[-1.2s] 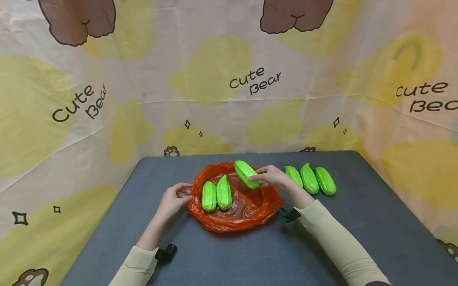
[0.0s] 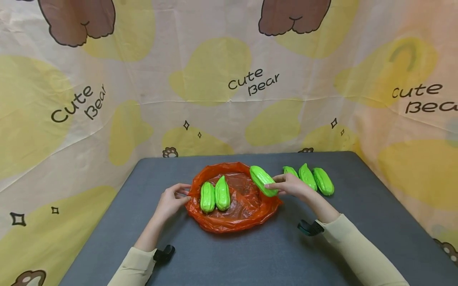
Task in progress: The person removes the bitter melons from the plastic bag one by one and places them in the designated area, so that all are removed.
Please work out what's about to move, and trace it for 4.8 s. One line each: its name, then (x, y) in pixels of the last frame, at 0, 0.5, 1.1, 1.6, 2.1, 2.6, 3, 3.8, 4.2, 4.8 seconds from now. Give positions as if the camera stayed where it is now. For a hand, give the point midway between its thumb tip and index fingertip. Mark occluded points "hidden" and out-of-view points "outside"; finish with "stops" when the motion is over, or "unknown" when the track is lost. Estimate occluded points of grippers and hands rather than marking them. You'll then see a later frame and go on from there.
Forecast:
green bitter melon: (264, 181) (271, 185) (281, 188) (287, 194) (296, 201) (301, 204) (303, 208) stops
right hand: (266, 183) (273, 188) (284, 190) (291, 197) (299, 205) (303, 208) (304, 216) (307, 220) (307, 219) (304, 216)

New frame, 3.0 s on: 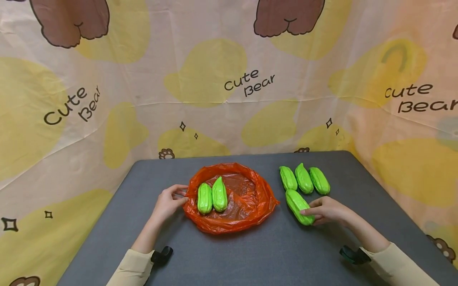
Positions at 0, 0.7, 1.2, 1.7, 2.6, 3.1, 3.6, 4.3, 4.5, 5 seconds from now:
right hand: (301, 215) (303, 219) (304, 218) (301, 215) (304, 208) (303, 200) (293, 190) (276, 183) (270, 183) (259, 181)

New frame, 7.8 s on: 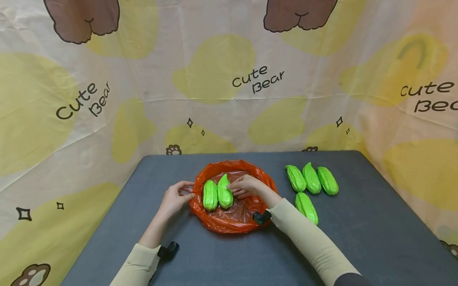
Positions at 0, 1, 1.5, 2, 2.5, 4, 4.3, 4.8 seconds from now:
green bitter melon with pointed tip: (225, 191) (223, 193) (223, 193) (224, 192) (225, 192) (229, 187) (231, 186) (234, 185)

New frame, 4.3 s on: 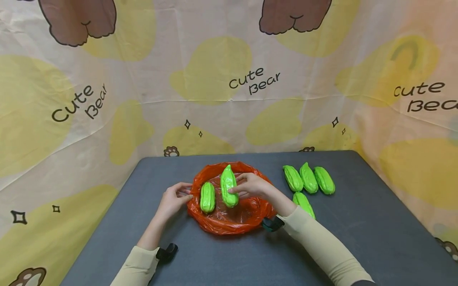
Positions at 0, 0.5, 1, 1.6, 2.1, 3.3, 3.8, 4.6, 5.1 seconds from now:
green bitter melon with pointed tip: (229, 187) (231, 186) (236, 186) (245, 186) (256, 186) (283, 188) (296, 188) (317, 194) (323, 201)
right hand: (228, 186) (231, 186) (236, 185) (246, 184) (257, 184) (285, 185) (297, 186) (319, 192) (326, 198)

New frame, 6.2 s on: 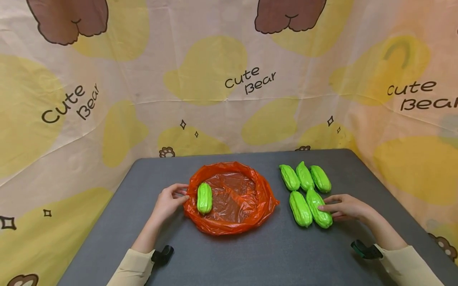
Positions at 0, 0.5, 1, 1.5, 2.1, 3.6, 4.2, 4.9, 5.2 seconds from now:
right hand: (321, 206) (321, 206) (323, 207) (322, 205) (319, 191) (269, 177) (249, 176) (227, 181) (220, 184)

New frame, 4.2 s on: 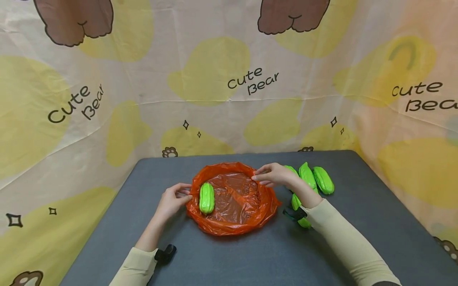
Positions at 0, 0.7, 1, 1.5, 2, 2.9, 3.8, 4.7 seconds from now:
green bitter melon: (207, 198) (207, 198) (207, 198) (207, 198) (206, 198) (205, 200) (209, 195) (217, 189)
right hand: (251, 177) (229, 182) (222, 185) (213, 189) (208, 193) (205, 198) (208, 194) (217, 186)

